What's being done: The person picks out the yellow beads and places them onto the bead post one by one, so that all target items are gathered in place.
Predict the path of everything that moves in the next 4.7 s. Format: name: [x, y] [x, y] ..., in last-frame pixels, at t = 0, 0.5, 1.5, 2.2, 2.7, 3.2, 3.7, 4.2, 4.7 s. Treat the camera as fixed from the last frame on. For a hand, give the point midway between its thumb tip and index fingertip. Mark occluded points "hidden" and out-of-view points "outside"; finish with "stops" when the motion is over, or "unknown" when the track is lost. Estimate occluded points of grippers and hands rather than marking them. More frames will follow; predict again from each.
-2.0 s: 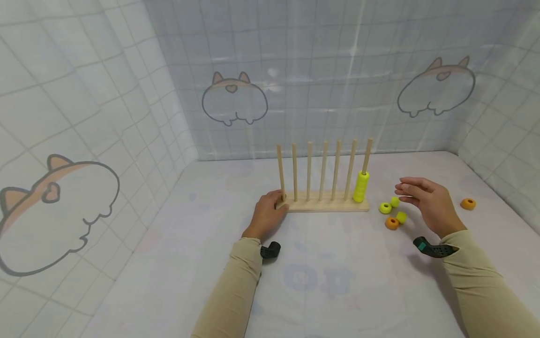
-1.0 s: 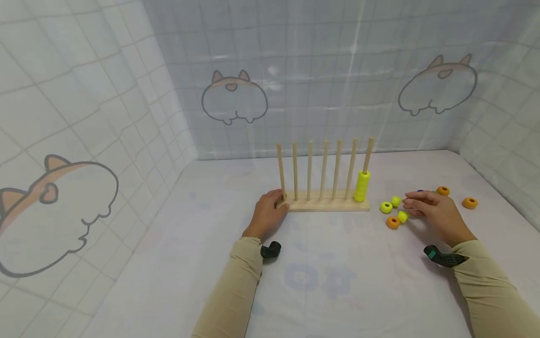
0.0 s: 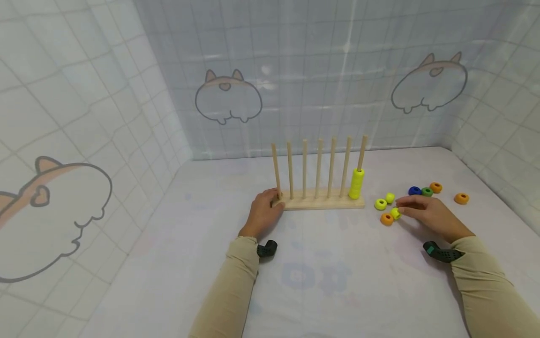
yellow bead: [396, 214] [395, 214] [400, 207] [406, 201] [402, 200] stops
right hand: [391, 206] [390, 210] [397, 206] [399, 199] [394, 198] [389, 200] [392, 199] [392, 198] [393, 195]

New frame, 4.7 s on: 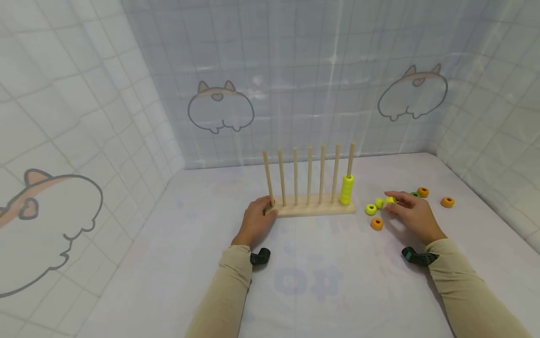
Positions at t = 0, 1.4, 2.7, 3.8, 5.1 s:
yellow bead: [390, 201] [387, 196] [375, 186] [370, 179] [369, 171]
right hand: [382, 199] [379, 194] [367, 185] [361, 178] [360, 169]

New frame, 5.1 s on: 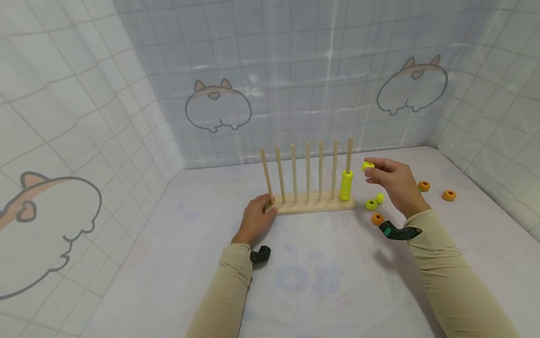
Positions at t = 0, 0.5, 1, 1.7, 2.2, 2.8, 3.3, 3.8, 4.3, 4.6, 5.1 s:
yellow bead: [368, 166] [365, 167] [363, 167] [362, 162] [361, 158] [358, 156] [360, 151] [363, 142] [360, 138] stops
right hand: [359, 165] [357, 165] [354, 167] [353, 162] [352, 157] [349, 155] [352, 149] [355, 142] [353, 137] [354, 136] [354, 132]

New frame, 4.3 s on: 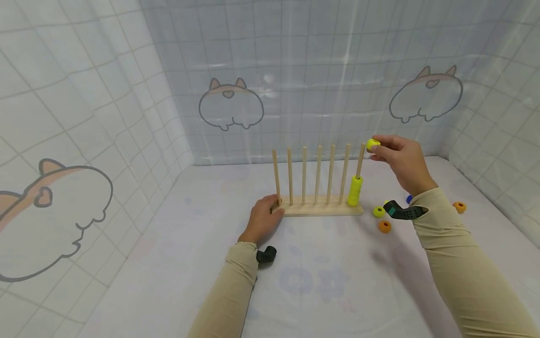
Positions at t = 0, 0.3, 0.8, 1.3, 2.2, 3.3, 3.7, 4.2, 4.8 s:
yellow bead: [373, 144] [374, 144] [372, 141] [369, 138] [366, 139] [364, 140] [363, 141] [362, 148] [358, 174]

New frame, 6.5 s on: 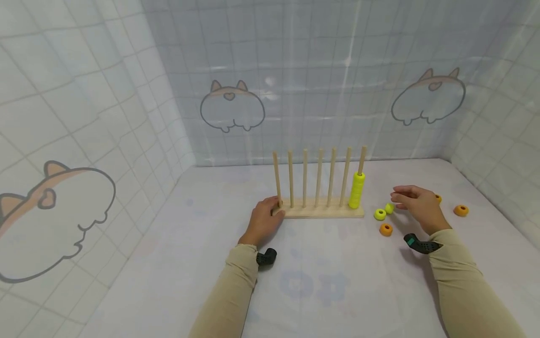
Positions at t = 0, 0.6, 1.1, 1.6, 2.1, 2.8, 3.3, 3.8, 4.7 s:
right hand: [388, 192] [387, 197] [385, 202] [384, 204] [381, 206] [382, 206] [382, 202] [385, 197] [387, 197]

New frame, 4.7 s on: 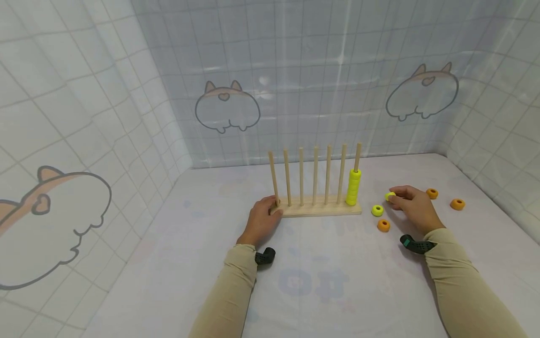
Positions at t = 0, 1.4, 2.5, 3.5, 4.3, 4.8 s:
right hand: [384, 194] [383, 194] [381, 193] [377, 192] stops

